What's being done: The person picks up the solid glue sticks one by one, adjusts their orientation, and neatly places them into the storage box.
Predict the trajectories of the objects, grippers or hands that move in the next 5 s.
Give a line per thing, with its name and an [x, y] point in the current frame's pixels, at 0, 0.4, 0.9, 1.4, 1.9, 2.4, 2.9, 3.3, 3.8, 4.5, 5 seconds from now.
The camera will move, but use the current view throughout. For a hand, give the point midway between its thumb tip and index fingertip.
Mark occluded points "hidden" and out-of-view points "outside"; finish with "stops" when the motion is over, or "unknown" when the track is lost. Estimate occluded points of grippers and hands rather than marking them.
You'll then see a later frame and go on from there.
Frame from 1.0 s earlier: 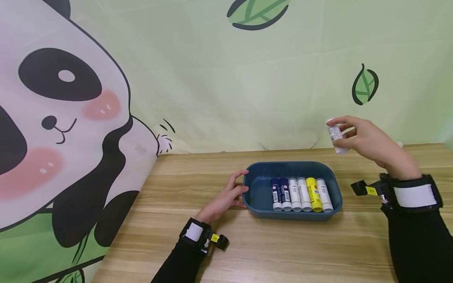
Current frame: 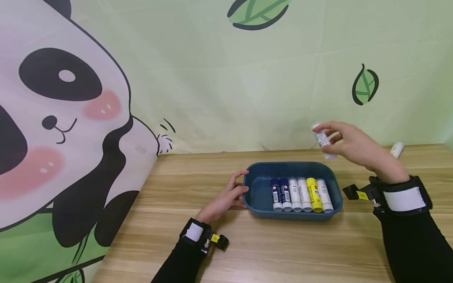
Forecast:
white glue stick with printed label: [323, 141] [317, 146] [307, 152] [306, 151] [294, 162] [284, 168] [281, 172] [278, 180] [276, 184] [274, 193] [273, 195]
right hand: [308, 140] [301, 144] [291, 151] [290, 150] [279, 159] [270, 166] [265, 170] [263, 177] [263, 181] [258, 185] [257, 188]

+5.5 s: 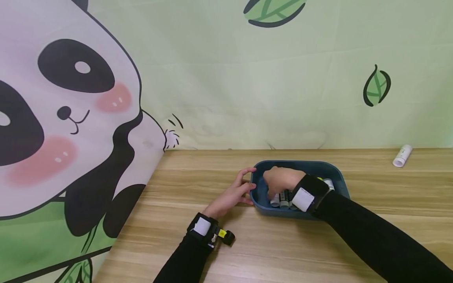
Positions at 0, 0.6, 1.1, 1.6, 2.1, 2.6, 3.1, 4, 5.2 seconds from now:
right hand: [263, 189] [262, 190] [263, 190] [261, 190] [264, 183] [275, 168] [286, 158] [304, 151] [368, 131]

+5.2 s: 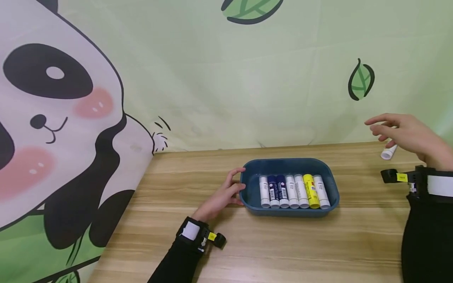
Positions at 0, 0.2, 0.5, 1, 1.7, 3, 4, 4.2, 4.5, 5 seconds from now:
white glue stick: [389, 151] [389, 151] [389, 151] [389, 151] [389, 151] hidden hidden hidden hidden [380, 141]
right hand: [355, 126] [362, 125] [369, 124] [374, 124] [378, 131] unknown

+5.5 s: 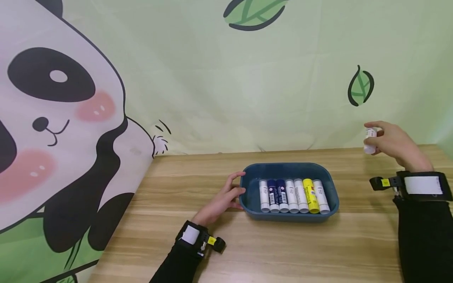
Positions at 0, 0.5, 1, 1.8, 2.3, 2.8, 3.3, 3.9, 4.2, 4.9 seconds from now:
white glue stick: [370, 141] [359, 138] [345, 139] [308, 154] [301, 159] [278, 175] [265, 184] [262, 189] [260, 192] [259, 199]
right hand: [352, 134] [342, 131] [326, 132] [292, 148] [284, 153] [264, 170] [253, 179] [249, 183] [247, 185] [247, 190]

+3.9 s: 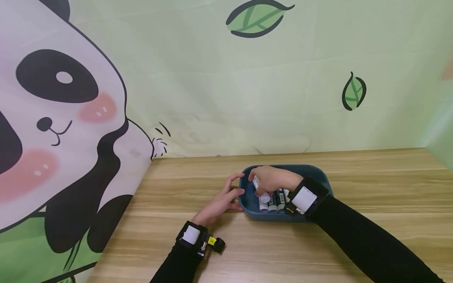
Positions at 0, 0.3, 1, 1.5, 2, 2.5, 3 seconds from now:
white glue stick: [260, 189] [259, 193] [258, 200] [256, 201] [254, 201] [253, 199] hidden
right hand: [248, 184] [246, 187] [246, 191] [245, 195] [247, 192] [247, 190] unknown

